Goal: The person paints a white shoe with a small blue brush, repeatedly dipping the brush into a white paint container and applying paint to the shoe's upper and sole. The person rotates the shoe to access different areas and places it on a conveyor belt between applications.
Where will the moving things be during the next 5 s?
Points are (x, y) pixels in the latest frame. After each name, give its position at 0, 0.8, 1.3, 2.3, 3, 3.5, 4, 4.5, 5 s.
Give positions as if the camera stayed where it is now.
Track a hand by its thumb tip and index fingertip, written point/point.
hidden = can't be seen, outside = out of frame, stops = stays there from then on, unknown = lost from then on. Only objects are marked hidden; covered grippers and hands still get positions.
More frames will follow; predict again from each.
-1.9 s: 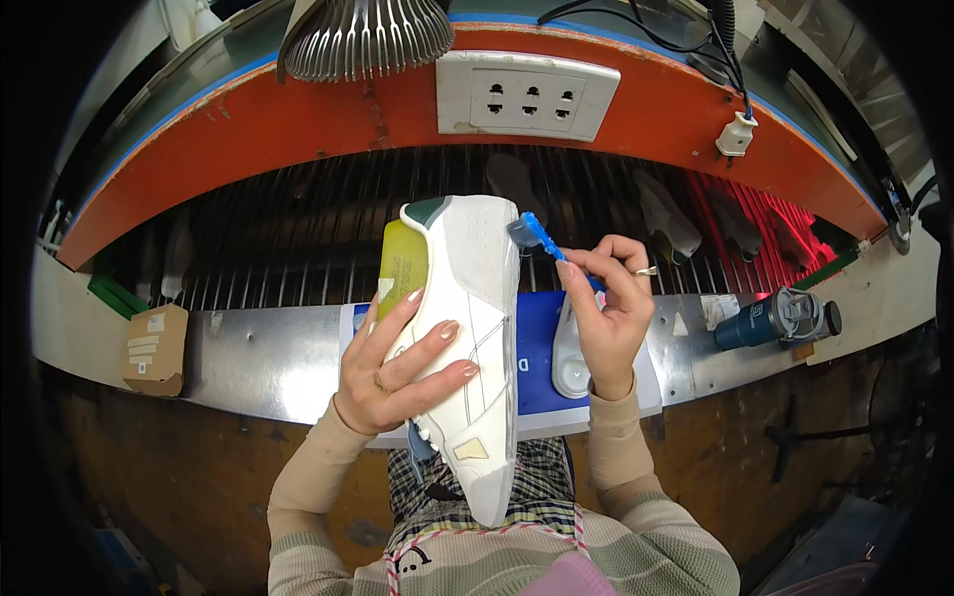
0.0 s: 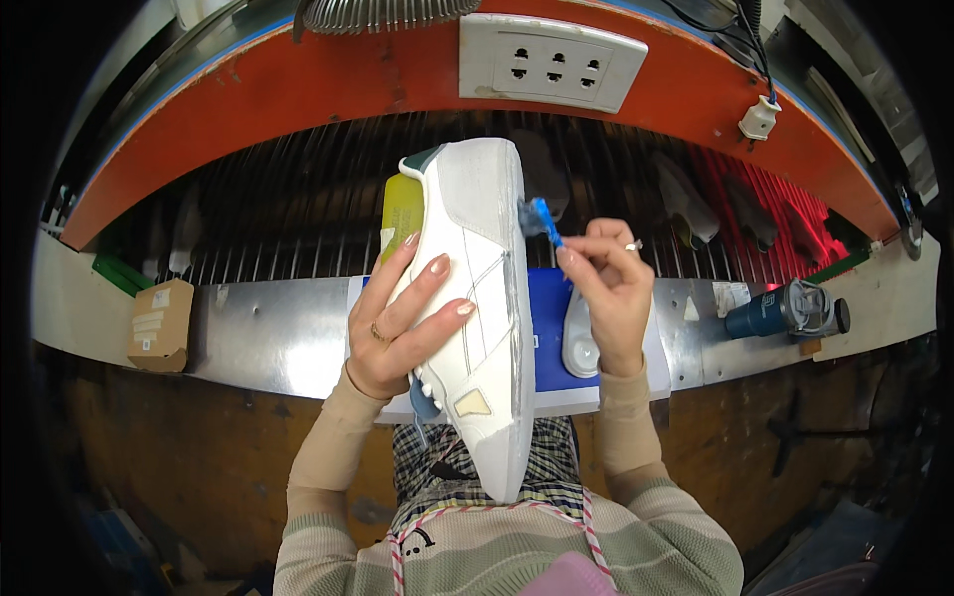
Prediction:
white sneaker on a yellow-green last: (470, 305) (463, 309) (455, 303) (459, 297) (461, 295) (458, 293) (447, 298) (467, 294) (482, 275)
small blue brush: (558, 243) (567, 254) (560, 310) (562, 330) (566, 332) (565, 365) (621, 363) (622, 374) (606, 351)
left hand: (461, 316)/(466, 304) (462, 322)/(471, 306) (452, 312)/(458, 300) (457, 298)/(459, 279) (455, 299)/(459, 277) (451, 295)/(454, 271) (428, 289)/(430, 252) (450, 286)/(457, 248) (464, 274)/(475, 229)
right hand: (560, 263)/(561, 248) (569, 269)/(578, 251) (570, 317)/(574, 299) (561, 339)/(565, 321) (572, 339)/(578, 319) (572, 364)/(577, 344) (623, 366)/(627, 366) (626, 377)/(624, 378) (617, 363)/(614, 358)

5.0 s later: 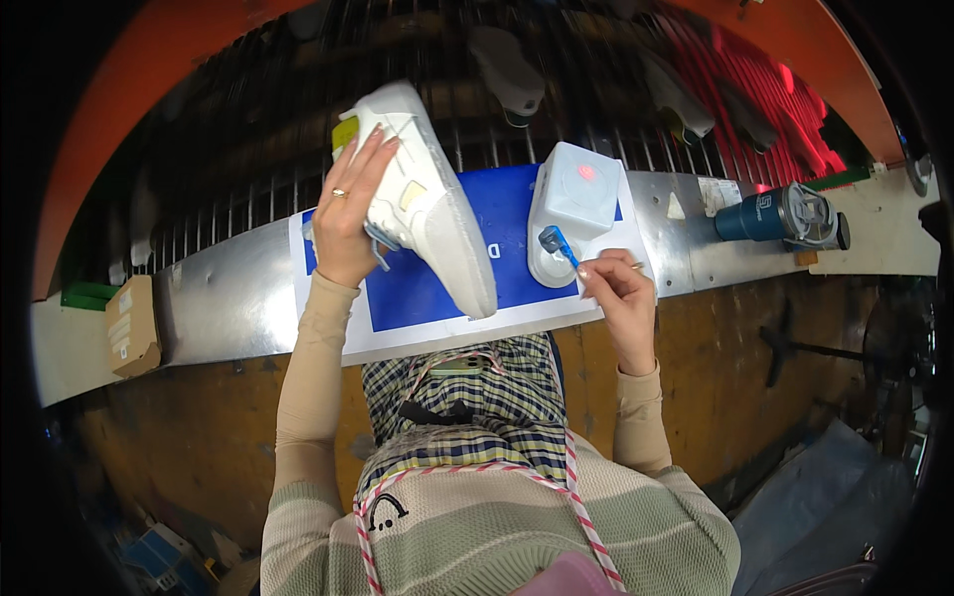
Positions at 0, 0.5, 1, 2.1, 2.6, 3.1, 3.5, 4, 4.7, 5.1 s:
white sneaker on a yellow-green last: (414, 191) (409, 199) (415, 192) (418, 196) (418, 202) (413, 204) (409, 217) (432, 265) (434, 291) (367, 279)
small blue brush: (574, 261) (600, 277) (591, 291) (534, 229) (536, 219) (544, 266) (542, 277) (524, 257) (481, 234) (583, 240)
left hand: (396, 192)/(397, 140) (398, 203)/(386, 147) (397, 197)/(395, 138) (390, 192)/(395, 144) (390, 194)/(394, 144) (389, 206)/(387, 139) (387, 225)/(382, 150) (420, 312)/(419, 227) (412, 364)/(443, 277) (353, 328)/(352, 253)
right hand: (587, 274)/(583, 269) (602, 277)/(607, 275) (597, 284)/(587, 287) (539, 246)/(545, 224) (540, 236)/(546, 210) (549, 275)/(550, 247) (550, 279)/(549, 250) (546, 255)/(538, 218) (498, 246)/(491, 209) (592, 252)/(596, 238)

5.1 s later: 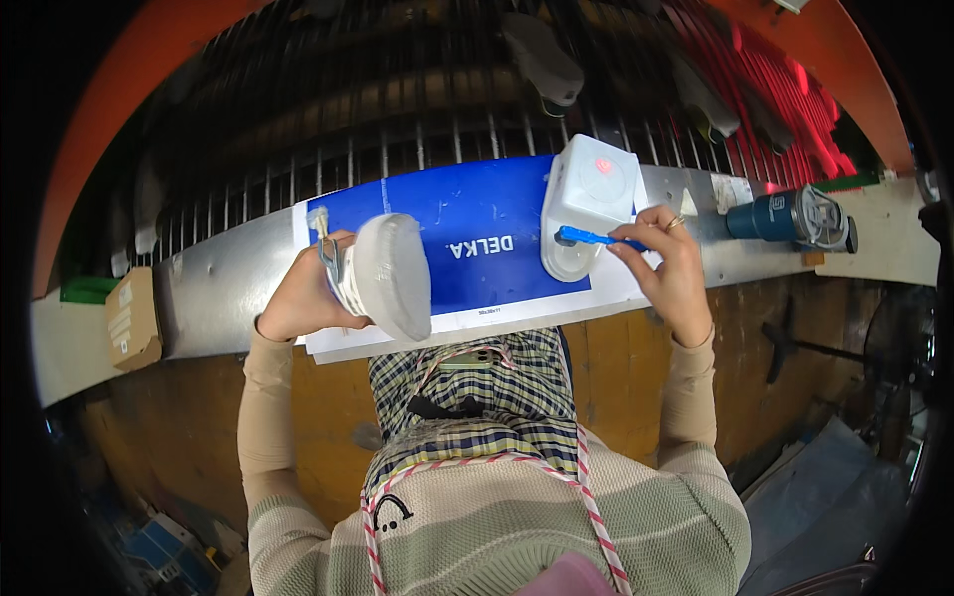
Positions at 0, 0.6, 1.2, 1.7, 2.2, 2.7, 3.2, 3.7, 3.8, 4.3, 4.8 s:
white sneaker on a yellow-green last: (385, 276) (367, 213) (445, 225) (455, 243) (458, 248) (446, 244) (447, 231) (439, 233) (441, 236) stops
small blue brush: (605, 240) (605, 272) (539, 211) (552, 164) (564, 123) (565, 186) (535, 167) (547, 197) (547, 186) (551, 153) (565, 226)
left hand: (370, 325)/(369, 249) (385, 270)/(293, 190) (418, 269)/(389, 177) (446, 323)/(405, 207) (443, 341)/(405, 225) (436, 334)/(392, 207) (430, 282)/(387, 168) (425, 269)/(374, 171) (429, 274)/(376, 175) (437, 287)/(383, 180) (411, 271)/(374, 176)
right hand: (614, 252)/(619, 239) (604, 276)/(609, 272) (543, 231)/(542, 218) (553, 180)/(564, 157) (573, 139)/(583, 115) (572, 191)/(581, 163) (537, 195)/(542, 171) (552, 213)/(563, 191) (553, 200)/(564, 178) (562, 166)/(572, 139) (572, 236)/(572, 211)

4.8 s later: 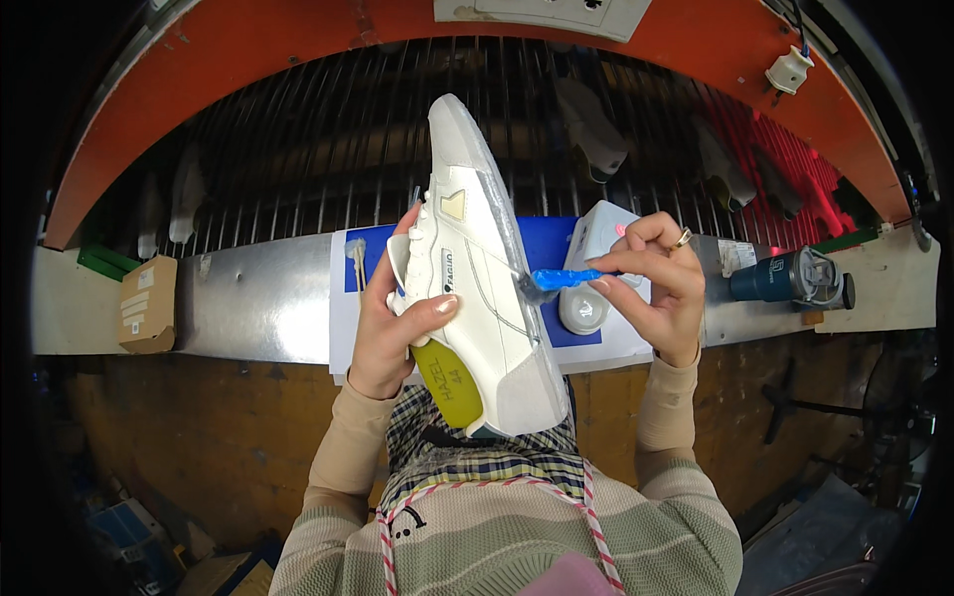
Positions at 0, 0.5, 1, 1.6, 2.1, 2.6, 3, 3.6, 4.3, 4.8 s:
white sneaker on a yellow-green last: (477, 280) (480, 278) (484, 286) (473, 285) (470, 293) (468, 300) (466, 305) (476, 316) (472, 338) (463, 336)
small blue brush: (587, 276) (580, 291) (582, 252) (597, 313) (591, 327) (568, 283) (571, 291) (587, 311) (538, 274) (558, 310)
left hand: (453, 300)/(424, 214) (448, 285)/(420, 210) (453, 296)/(425, 218) (437, 286)/(417, 215) unknown
right hand: (592, 285)/(595, 263) (586, 307)/(594, 286) (587, 264)/(600, 240) (605, 318)/(609, 296) (601, 338)/(606, 319) (585, 295)/(589, 274) (584, 304)/(585, 277) (600, 312)/(600, 285) (563, 279)/(564, 252) (572, 304)/(570, 273)

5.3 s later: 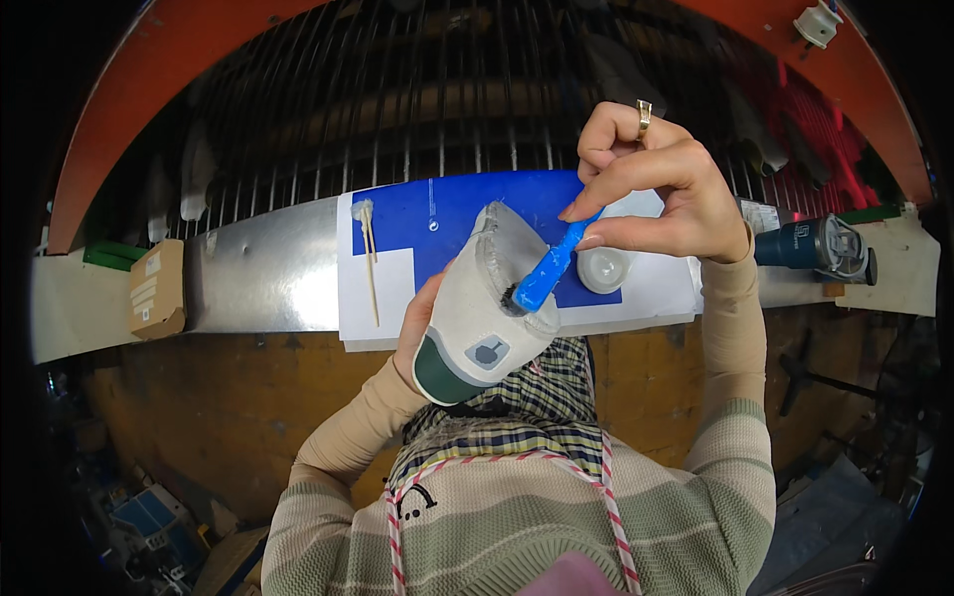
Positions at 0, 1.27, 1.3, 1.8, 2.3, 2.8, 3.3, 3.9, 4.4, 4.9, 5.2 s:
white sneaker on a yellow-green last: (484, 308) (487, 330) (487, 330) (481, 329) (474, 327) (437, 218) (438, 226) (447, 219) (425, 211) (417, 208) (418, 207)
small blue brush: (560, 253) (516, 256) (515, 258) (542, 268) (565, 268) (481, 325) (510, 285) (514, 276) (577, 167) (625, 118) (629, 120)
left hand: (460, 265)/(513, 252) (495, 342)/(546, 368) (495, 342)/(547, 369) unknown
right hand: (587, 250)/(581, 216) (546, 254)/(530, 211) (545, 252)/(530, 213) (564, 259)/(550, 225) (586, 267)/(572, 221) (503, 311)/(497, 283) (527, 279)/(518, 257) (534, 283)/(530, 259) (562, 183)/(580, 160) (612, 123)/(628, 130) (611, 125)/(627, 132)

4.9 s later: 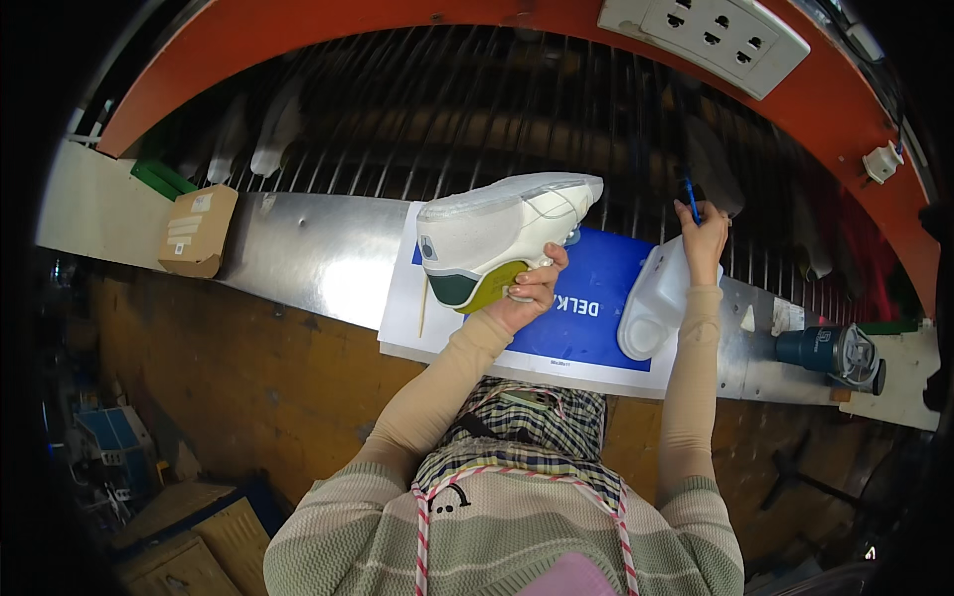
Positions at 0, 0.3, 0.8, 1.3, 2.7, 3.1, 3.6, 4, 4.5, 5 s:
white sneaker on a yellow-green last: (495, 235) (496, 236) (495, 242) (493, 314) (493, 346) (475, 282) (506, 118) (501, 139) (508, 117) (522, 117)
small blue brush: (692, 201) (694, 203) (694, 192) (601, 220) (573, 298) (689, 218) (675, 231) stops
left hand: (518, 236)/(557, 234) (504, 231)/(546, 225) (492, 237)/(544, 242) (477, 313)/(529, 348) (501, 367)/(535, 405) (456, 267)/(515, 284) (482, 129)/(511, 124) (483, 157)/(503, 148) (479, 136)/(496, 132) (525, 176)/(521, 178)
right hand: (680, 203)/(691, 212) (678, 204)/(690, 214) (684, 195)/(692, 197) (613, 235)/(613, 212) (591, 302)/(591, 273) (682, 224)/(690, 221) (679, 227)/(683, 232) stops

